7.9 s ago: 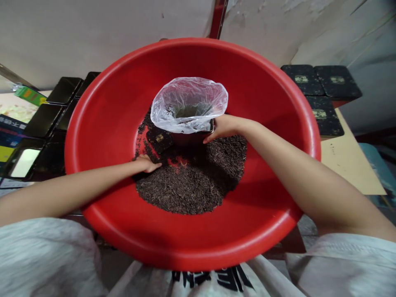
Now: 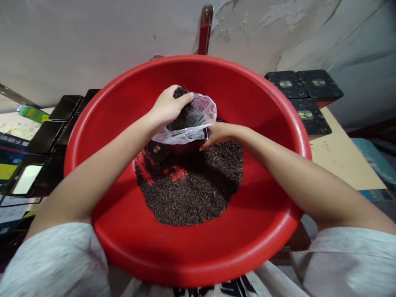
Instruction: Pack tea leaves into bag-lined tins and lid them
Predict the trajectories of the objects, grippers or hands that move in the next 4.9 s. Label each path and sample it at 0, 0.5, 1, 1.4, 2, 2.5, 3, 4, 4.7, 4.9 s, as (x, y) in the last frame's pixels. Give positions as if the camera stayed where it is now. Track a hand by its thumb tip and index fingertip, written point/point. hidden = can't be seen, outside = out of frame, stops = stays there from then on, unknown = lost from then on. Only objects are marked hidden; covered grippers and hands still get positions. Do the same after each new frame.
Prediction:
left hand: (192, 95)/(187, 99) (198, 104)/(191, 104) (212, 183)/(215, 172) (222, 197)/(206, 170) (221, 157)/(217, 164) (187, 89)/(187, 99) (194, 118)/(193, 120) (151, 117)/(171, 129) (155, 127)/(169, 130) (146, 116)/(168, 124)

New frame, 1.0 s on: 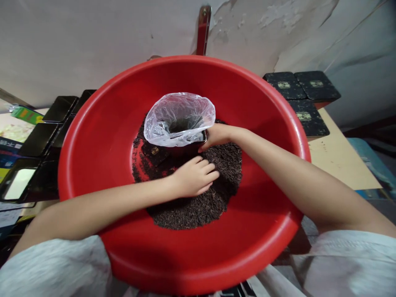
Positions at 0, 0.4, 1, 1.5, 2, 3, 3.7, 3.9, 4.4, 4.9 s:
left hand: (211, 185)/(214, 174) (221, 199)/(205, 171) (221, 159)/(216, 166) (185, 90)/(185, 100) (192, 119)/(192, 121) (149, 118)/(169, 130) (153, 128)/(167, 132) (143, 117)/(166, 125) (140, 118)/(166, 129) (143, 119)/(167, 129)

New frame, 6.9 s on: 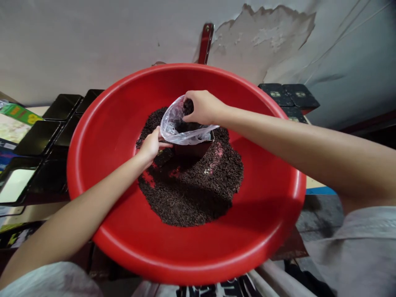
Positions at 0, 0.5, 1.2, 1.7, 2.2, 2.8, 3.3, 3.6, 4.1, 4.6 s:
clear plastic liner bag: (181, 125) (184, 118) (196, 121) stops
left hand: (160, 127)/(172, 129) (162, 119)/(175, 129) (167, 121)/(170, 135) (186, 160)/(173, 136) (183, 154)/(174, 138) stops
right hand: (184, 119)/(183, 108) (192, 134)/(194, 126) (216, 150)/(217, 152) (209, 157)/(219, 140) (196, 201)/(202, 172) (195, 191)/(192, 181) unknown

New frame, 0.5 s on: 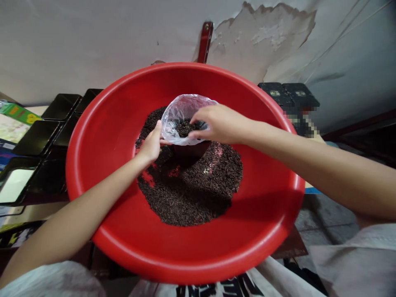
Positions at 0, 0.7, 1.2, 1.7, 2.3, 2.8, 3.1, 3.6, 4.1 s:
clear plastic liner bag: (184, 118) (196, 121) stops
left hand: (161, 119)/(174, 129) (166, 121)/(169, 135) (185, 159)/(172, 135) (183, 154)/(173, 138) (180, 154)/(172, 138) (181, 154)/(172, 138) (181, 154)/(172, 138) (181, 154)/(172, 138) (181, 154)/(172, 141)
right hand: (191, 134)/(193, 126) (215, 150)/(216, 152) (209, 157)/(219, 140) (196, 201)/(202, 172) (195, 191)/(192, 181) unknown

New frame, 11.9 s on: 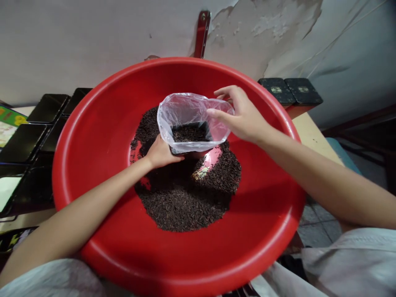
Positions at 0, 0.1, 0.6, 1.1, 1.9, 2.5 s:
dark red rectangular tea tin: (192, 154) (192, 156) (198, 163) (190, 152) stops
clear plastic liner bag: (193, 122) (195, 123) (210, 144) (192, 119) stops
right hand: (210, 112)/(214, 97) (224, 105)/(222, 92) unknown

